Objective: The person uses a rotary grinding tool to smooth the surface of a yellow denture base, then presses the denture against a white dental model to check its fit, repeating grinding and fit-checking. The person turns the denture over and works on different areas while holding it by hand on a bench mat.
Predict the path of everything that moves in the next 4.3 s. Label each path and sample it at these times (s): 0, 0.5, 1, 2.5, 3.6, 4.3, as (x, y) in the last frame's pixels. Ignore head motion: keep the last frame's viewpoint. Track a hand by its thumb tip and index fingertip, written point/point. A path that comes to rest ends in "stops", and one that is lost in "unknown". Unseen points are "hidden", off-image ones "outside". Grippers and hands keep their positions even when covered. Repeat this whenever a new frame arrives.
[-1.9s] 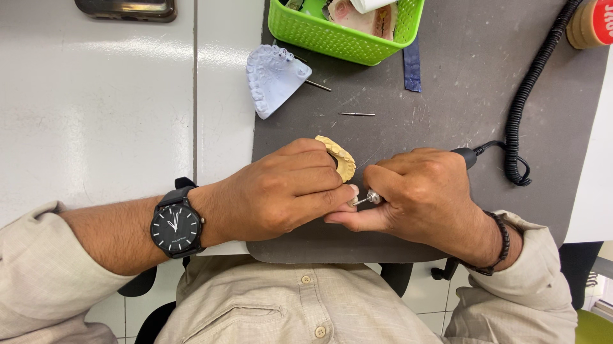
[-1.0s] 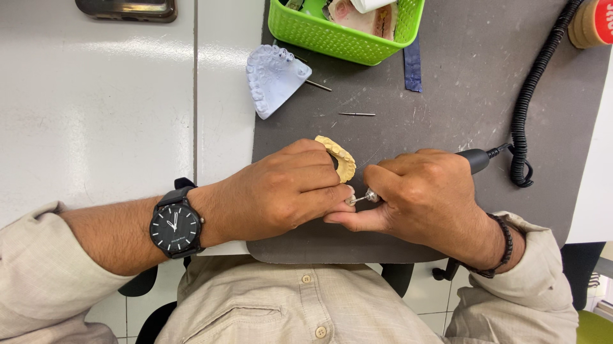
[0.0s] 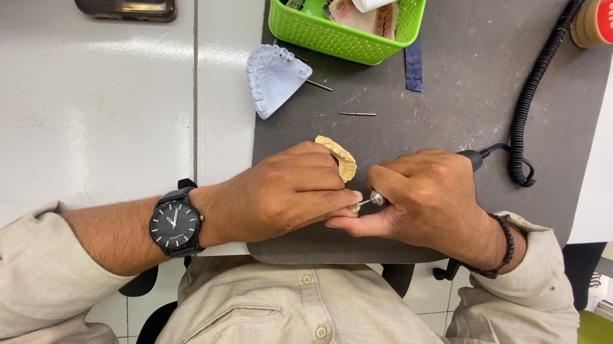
right hand: (333, 225)/(385, 195) (331, 229)/(381, 196) (332, 228)/(384, 199) (331, 231)/(386, 204) (334, 235)/(383, 208) (333, 235)/(388, 207)

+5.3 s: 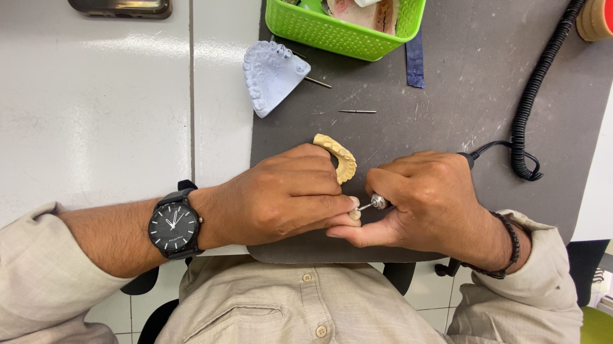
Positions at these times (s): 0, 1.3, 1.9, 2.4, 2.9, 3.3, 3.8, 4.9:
small off-white denture piece: (354, 211) (355, 213) (355, 213) (355, 210) (350, 179) (351, 178) (350, 177) (357, 198)
left hand: (339, 227)/(351, 206) (340, 226)/(350, 208) (338, 229)/(351, 209) (340, 231)/(350, 208) (348, 202)/(341, 182) (352, 201)/(346, 177) (350, 199)/(345, 176) (342, 216)/(350, 196)
right hand: (334, 232)/(385, 203) (333, 234)/(389, 209) (334, 236)/(388, 207) (336, 234)/(388, 205) (364, 183)/(363, 167) (364, 188)/(364, 171) (363, 185)/(366, 170) (334, 220)/(386, 191)

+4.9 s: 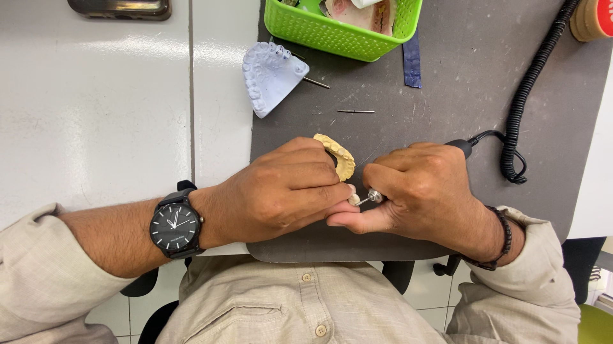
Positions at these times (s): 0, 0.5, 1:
left hand: (338, 216)/(347, 197) (340, 221)/(358, 204) (338, 221)/(351, 205)
right hand: (331, 221)/(383, 192) (331, 228)/(399, 198) (331, 230)/(397, 202)

